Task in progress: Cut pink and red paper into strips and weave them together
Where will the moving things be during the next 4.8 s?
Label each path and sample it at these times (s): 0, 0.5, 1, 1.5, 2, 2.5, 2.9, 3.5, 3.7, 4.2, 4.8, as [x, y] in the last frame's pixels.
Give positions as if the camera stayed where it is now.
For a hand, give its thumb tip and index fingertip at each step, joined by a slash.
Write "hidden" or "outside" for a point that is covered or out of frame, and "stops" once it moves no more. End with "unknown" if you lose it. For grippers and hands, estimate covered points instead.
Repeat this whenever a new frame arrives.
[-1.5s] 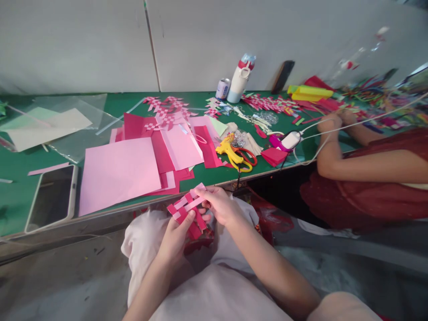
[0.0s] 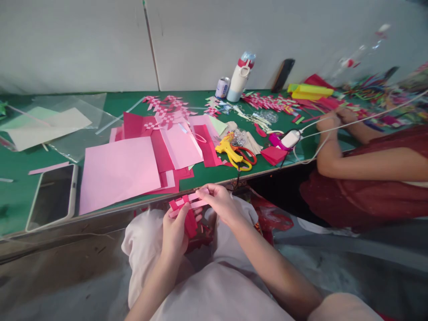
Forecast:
pink and red woven paper piece: [185, 207] [185, 205] [187, 204] [186, 203] [186, 202] [187, 202] [191, 203] stops
left hand: [190, 202]/[190, 201] [193, 204]/[191, 200] [193, 206]/[193, 199] [191, 204]/[193, 200] [190, 204]/[192, 201] [190, 204]/[192, 201] [186, 205]/[196, 203] [196, 207]/[198, 204] [197, 207]/[199, 206] [195, 206]/[197, 203] [193, 208]/[198, 213]
right hand: [196, 191]/[198, 195] [197, 200]/[199, 200] [200, 192]/[202, 196] [202, 191]/[207, 198] [202, 193]/[203, 194] [197, 194]/[198, 202] [201, 189]/[203, 197] [194, 190]/[199, 195] [195, 189]/[199, 194] [195, 191]/[198, 195] [197, 188]/[200, 191]

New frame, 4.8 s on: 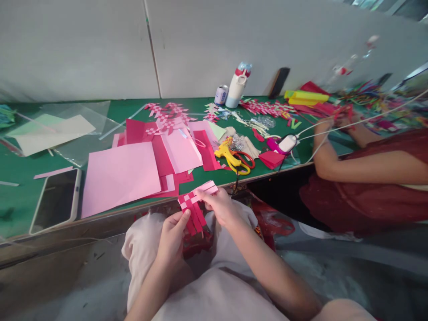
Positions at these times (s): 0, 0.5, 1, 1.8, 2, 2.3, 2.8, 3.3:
left hand: [192, 211]/[198, 216] [189, 212]/[187, 213] [191, 213]/[190, 213] [187, 206]/[181, 201] [186, 207]/[180, 200] [187, 208]/[181, 202] [183, 209]/[175, 203] [183, 193]/[174, 187]
right hand: [196, 191]/[199, 195] [194, 195]/[195, 193] [193, 196]/[194, 193] [190, 218]/[189, 216] [191, 219]/[192, 219] [190, 220]/[189, 217] [183, 221]/[179, 216] [190, 187]/[190, 189]

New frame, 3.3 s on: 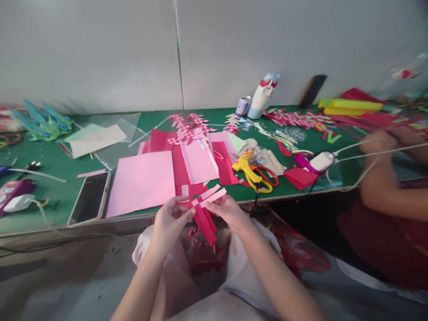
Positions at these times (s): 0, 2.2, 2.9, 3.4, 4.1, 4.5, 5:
pink and red woven paper piece: [201, 210] [197, 184] stops
folded pink paper strip: [216, 153] [216, 153] [216, 153] [217, 154] [200, 185] [204, 229] [201, 225]

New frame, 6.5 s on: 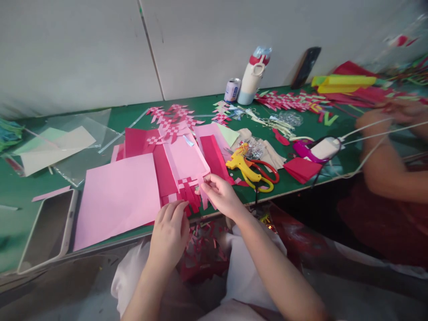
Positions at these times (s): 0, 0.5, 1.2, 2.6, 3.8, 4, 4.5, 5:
folded pink paper strip: [203, 194] [201, 196] [206, 205] [196, 224] [201, 223] stops
left hand: [183, 216]/[190, 203] [189, 218]/[197, 205] [181, 215]/[185, 209] [185, 226]/[183, 237] [179, 211]/[187, 210] [187, 215]/[187, 213] [187, 213]/[189, 211] [179, 208]/[187, 206]
right hand: [200, 183]/[202, 186] [197, 185]/[197, 188] [200, 197]/[203, 203] [199, 228]/[201, 229] [206, 220]/[209, 224] [206, 221]/[211, 225] [211, 220]/[213, 224] [211, 222]/[213, 226]

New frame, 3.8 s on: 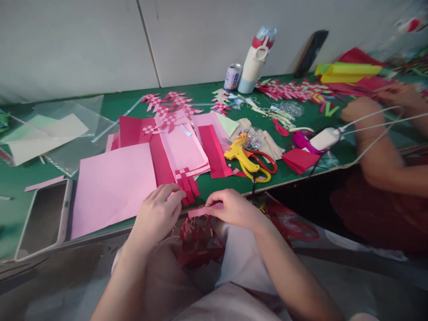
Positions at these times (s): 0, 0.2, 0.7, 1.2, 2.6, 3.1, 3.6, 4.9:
folded pink paper strip: [199, 212] [199, 212] [201, 212] [201, 212] [194, 205] [193, 202] [193, 197] [189, 193]
left hand: [177, 200]/[184, 199] [185, 204]/[184, 202] [185, 203]/[186, 201] [176, 197]/[185, 196] [180, 196]/[186, 192] [180, 197]/[187, 193] [179, 198]/[187, 194] [180, 203]/[185, 192]
right hand: [204, 209]/[206, 213] [203, 210]/[208, 214] [208, 209]/[210, 213] [208, 210]/[210, 214] [201, 202]/[203, 209] [200, 198]/[202, 204] [196, 194]/[199, 199] [198, 191]/[197, 197]

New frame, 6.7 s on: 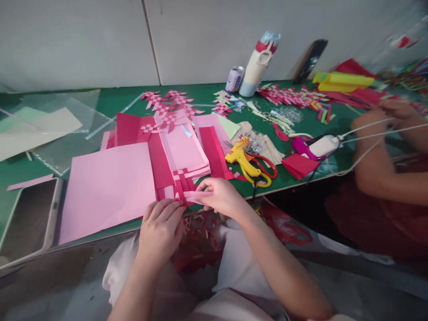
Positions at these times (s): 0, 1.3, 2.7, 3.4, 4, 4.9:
folded pink paper strip: [195, 195] [194, 190] [180, 191] [173, 187] stops
left hand: [179, 215]/[187, 208] [182, 211]/[187, 199] [182, 198]/[183, 192] [182, 196]/[181, 194] stops
right hand: [194, 198]/[197, 195] [201, 191]/[199, 179] [196, 206]/[197, 200] [192, 207]/[195, 203] [188, 202]/[192, 197] [190, 204]/[191, 199]

